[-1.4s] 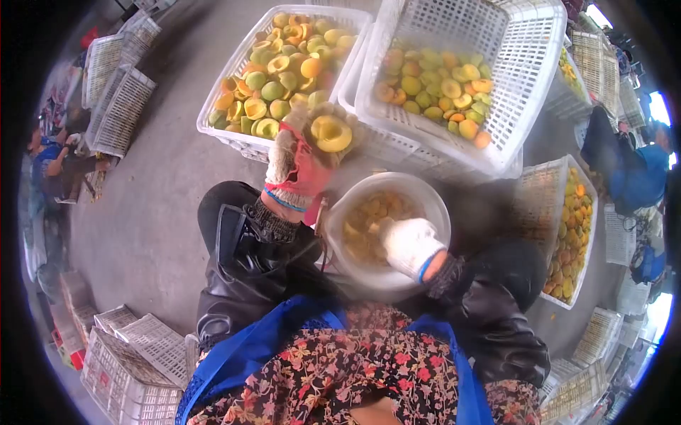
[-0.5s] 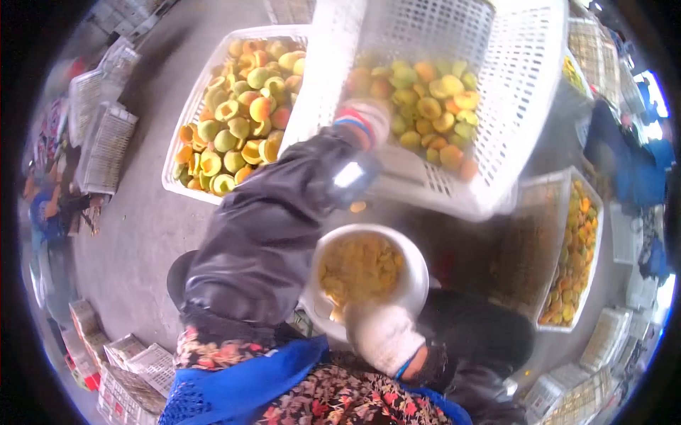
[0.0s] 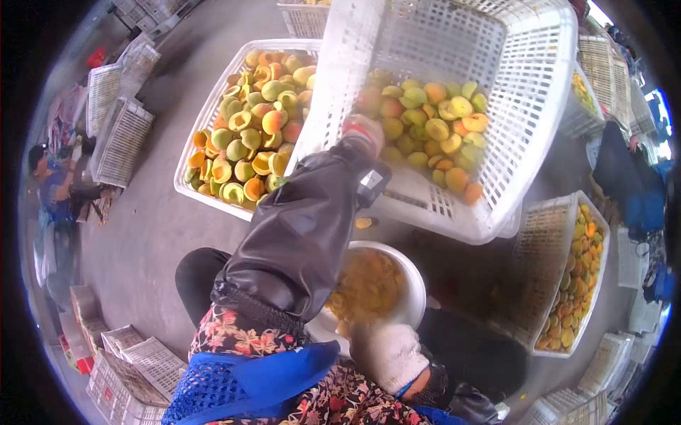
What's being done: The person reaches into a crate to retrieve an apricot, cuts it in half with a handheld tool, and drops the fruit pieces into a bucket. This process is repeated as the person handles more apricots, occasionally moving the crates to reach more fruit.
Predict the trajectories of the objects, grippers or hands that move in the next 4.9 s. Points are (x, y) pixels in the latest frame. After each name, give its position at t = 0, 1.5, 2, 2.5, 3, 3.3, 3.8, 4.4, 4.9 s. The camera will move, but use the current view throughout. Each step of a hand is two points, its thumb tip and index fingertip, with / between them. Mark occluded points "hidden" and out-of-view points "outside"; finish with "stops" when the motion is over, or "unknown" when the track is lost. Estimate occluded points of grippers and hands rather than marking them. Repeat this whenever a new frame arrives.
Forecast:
pitting tool with metal loop and wooden handle: (345, 328) (340, 282) (333, 289) (338, 289) (341, 290) (344, 295) (338, 305) (329, 314) (314, 318)
orange apricot half: hidden (326, 250) (320, 261) (319, 272) (330, 260) (340, 252) (343, 256) (338, 275) (339, 275)
left hand: (363, 141)/(360, 139) (316, 264)/(309, 241) (294, 239)/(314, 227) (316, 278)/(321, 244) (319, 269)/(320, 234) (318, 232)/(334, 226) (334, 267)/(321, 245) (318, 239)/(348, 245) (322, 237)/(344, 255)
right hand: (357, 340)/(361, 335) (343, 311)/(339, 293) (337, 318)/(332, 291) (335, 322)/(329, 302) (334, 326)/(332, 307) (335, 323)/(340, 321) (326, 328)/(328, 333) (322, 331)/(324, 346) (310, 336)/(315, 345)

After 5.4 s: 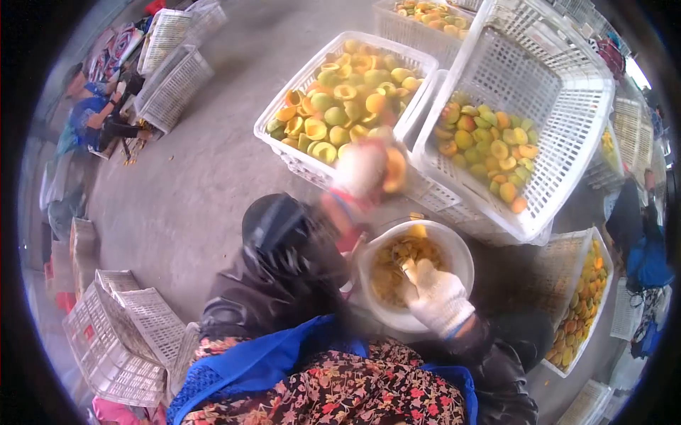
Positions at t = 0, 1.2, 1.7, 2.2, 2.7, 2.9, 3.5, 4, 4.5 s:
pitting tool with metal loop and wooden handle: (411, 270) (441, 281) (427, 286) (450, 269) (498, 248) (490, 258) (484, 251) (471, 253) (472, 263)
yellow-orange apricot half: hidden hidden hidden hidden (489, 216) (472, 221) (486, 232) (465, 224) (469, 234)
left hand: (379, 164)/(381, 149) (458, 102)/(461, 94) (453, 133)/(455, 130) (461, 132)/(455, 124) (477, 204)/(484, 199) (448, 208)/(454, 202) (474, 252)/(481, 219) (453, 218)/(453, 210) (467, 199)/(478, 211)
right hand: (409, 280)/(417, 272) (448, 297)/(451, 297) (433, 302)/(436, 300) (454, 286)/(455, 279) (485, 273)/(495, 263) (477, 277)/(491, 272) (469, 280)/(478, 266) (450, 288)/(455, 268) (456, 285)/(451, 291)

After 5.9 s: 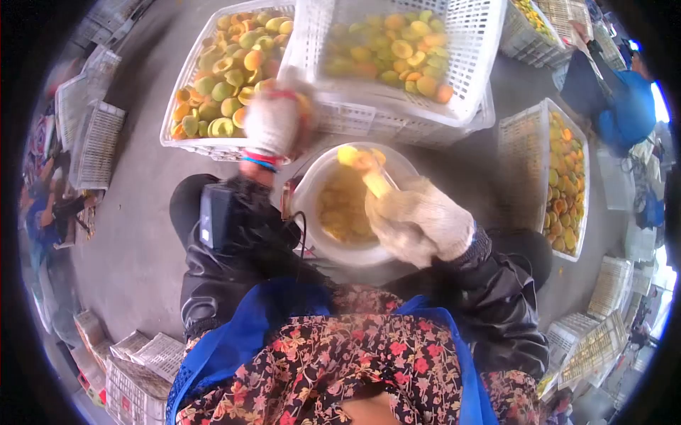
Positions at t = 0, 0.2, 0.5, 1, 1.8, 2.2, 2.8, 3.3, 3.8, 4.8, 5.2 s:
pitting tool with metal loop and wooden handle: (376, 182) (392, 188) (412, 166) (401, 186) (444, 148) (455, 135) (382, 142) (377, 143) (378, 142) (366, 161) (365, 177)
white plastic bucket: (355, 204) (355, 204) (361, 203) (363, 175) stops
orange apricot half: (444, 93) (444, 93) (444, 93) (444, 93) (439, 92) (418, 69) (365, 119) (363, 125) (360, 121) (355, 138) (363, 147)
left hand: (289, 109)/(284, 102) (246, 81)/(232, 74) (345, 163)/(338, 147) (340, 130)/(321, 124) (425, 91)/(426, 81) (404, 51)/(414, 53) (356, 139)/(353, 104) (343, 132)/(346, 109) (362, 138)/(361, 104) (331, 108)/(344, 109) (331, 119)/(351, 115)
right hand: (387, 192)/(386, 214) (403, 197)/(406, 195) (415, 183)/(425, 177) (410, 203)/(409, 190) (445, 165)/(459, 159) (448, 156)/(454, 130) (383, 178)/(381, 135) (370, 178)/(377, 161) (370, 174)/(374, 151) (368, 202)/(366, 213) (359, 193)/(362, 205)

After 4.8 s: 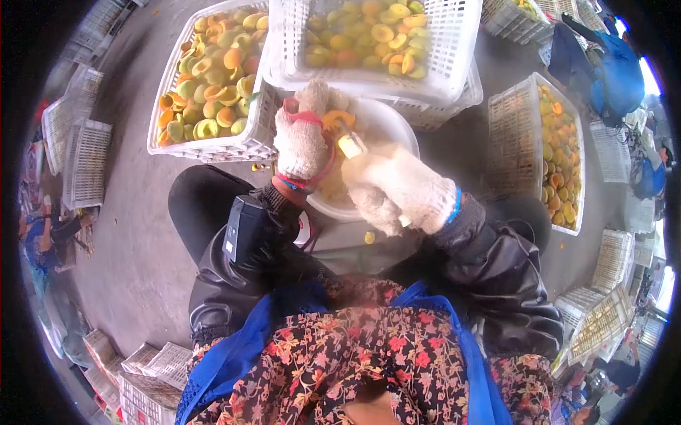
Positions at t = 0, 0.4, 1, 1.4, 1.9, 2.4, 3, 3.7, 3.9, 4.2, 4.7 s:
pitting tool with metal loop and wooden handle: (350, 145) (352, 162) (336, 155) (330, 179) (366, 159) (372, 183) (377, 121) (339, 132) (335, 138) (329, 147) (355, 178)
orange apricot half: (338, 123) (343, 132) (330, 130) (315, 127) hidden hidden hidden hidden hidden hidden hidden
golden yellow apricot half: hidden hidden hidden hidden hidden hidden (337, 73) (319, 104) (322, 109) (325, 113) hidden
left hand: (311, 96)/(325, 95) (313, 107)/(333, 101) (288, 113)/(329, 95) (296, 109)/(322, 100) (233, 79)/(222, 75) (414, 52)/(408, 47) (335, 71)/(344, 62) (301, 87)/(330, 90) (309, 80)/(333, 84) (306, 100)/(324, 82) (248, 23)/(226, 13)
right hand: (356, 187)/(355, 199) (346, 178)/(351, 191) (337, 177)/(344, 199) (331, 194)/(333, 177) (374, 169)/(379, 164) (385, 192)/(386, 189) (378, 136)/(387, 127) (338, 167)/(344, 152) (332, 160)/(337, 176) (331, 169)/(330, 176) (370, 195)/(363, 187)

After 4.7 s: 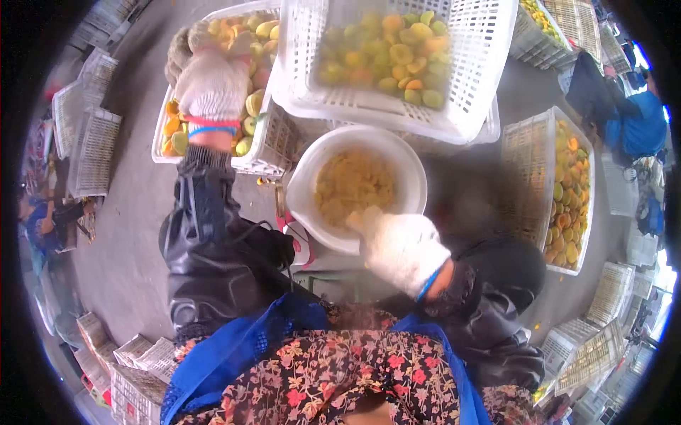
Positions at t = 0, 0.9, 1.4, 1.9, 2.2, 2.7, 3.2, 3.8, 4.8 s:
pitting tool with metal loop and wooden handle: (358, 222) (391, 169) (348, 176) (348, 189) (346, 195) (328, 211) (371, 212) (379, 212) (388, 189)
green apricot half: hidden (357, 64) (330, 147) (337, 157) (335, 155) (328, 167) hidden hidden hidden
left hand: (253, 43)/(229, 30) (339, 48)/(343, 45) (326, 166)/(312, 127) (332, 159)/(326, 129) (324, 148)/(317, 132) (294, 142)/(331, 134) (248, 55)/(236, 48) (344, 82)/(339, 79) (330, 159)/(329, 145)
right hand: (371, 241)/(365, 231) (386, 184)/(396, 173) (347, 207)/(348, 172) (343, 223)/(341, 208) (333, 222)/(335, 229) (327, 238)/(326, 230) (380, 224)/(383, 221) (385, 217)/(392, 214) (386, 222)/(384, 209)

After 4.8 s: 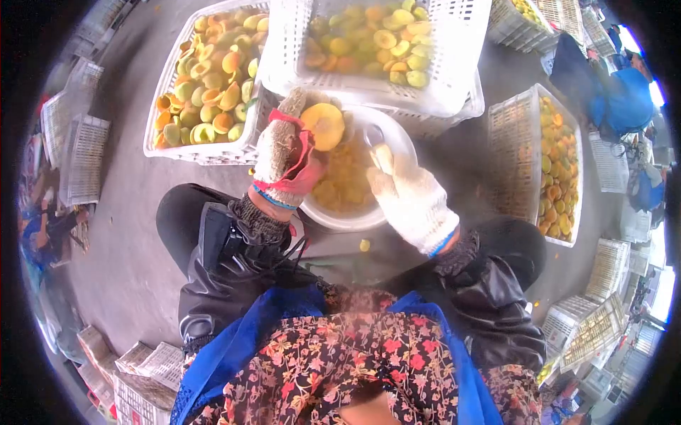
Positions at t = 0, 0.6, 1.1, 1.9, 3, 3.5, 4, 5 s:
pitting tool with metal loop and wooden handle: (381, 155) (350, 158) (337, 176) (359, 207) (374, 138) (363, 155) (350, 203) (376, 183)
yellow-orange apricot half: (321, 126) (337, 133) (333, 123) hidden hidden hidden hidden hidden
yellow-green apricot half: hidden hidden hidden hidden (356, 111) (352, 116) (334, 106) hidden
left hand: (323, 131)/(321, 118) (324, 108)/(341, 120) (324, 119)/(329, 103) (349, 60)/(344, 56) (345, 104)/(357, 83) (340, 91)/(362, 98) (310, 99)/(320, 85) (338, 35)/(339, 31)
right hand: (381, 187)/(378, 174) (347, 191)/(346, 182) (351, 213)/(340, 199) (379, 216)/(377, 212) (370, 178)/(370, 160) (355, 179)/(354, 190) (370, 218)/(356, 209) (397, 199)/(394, 187)

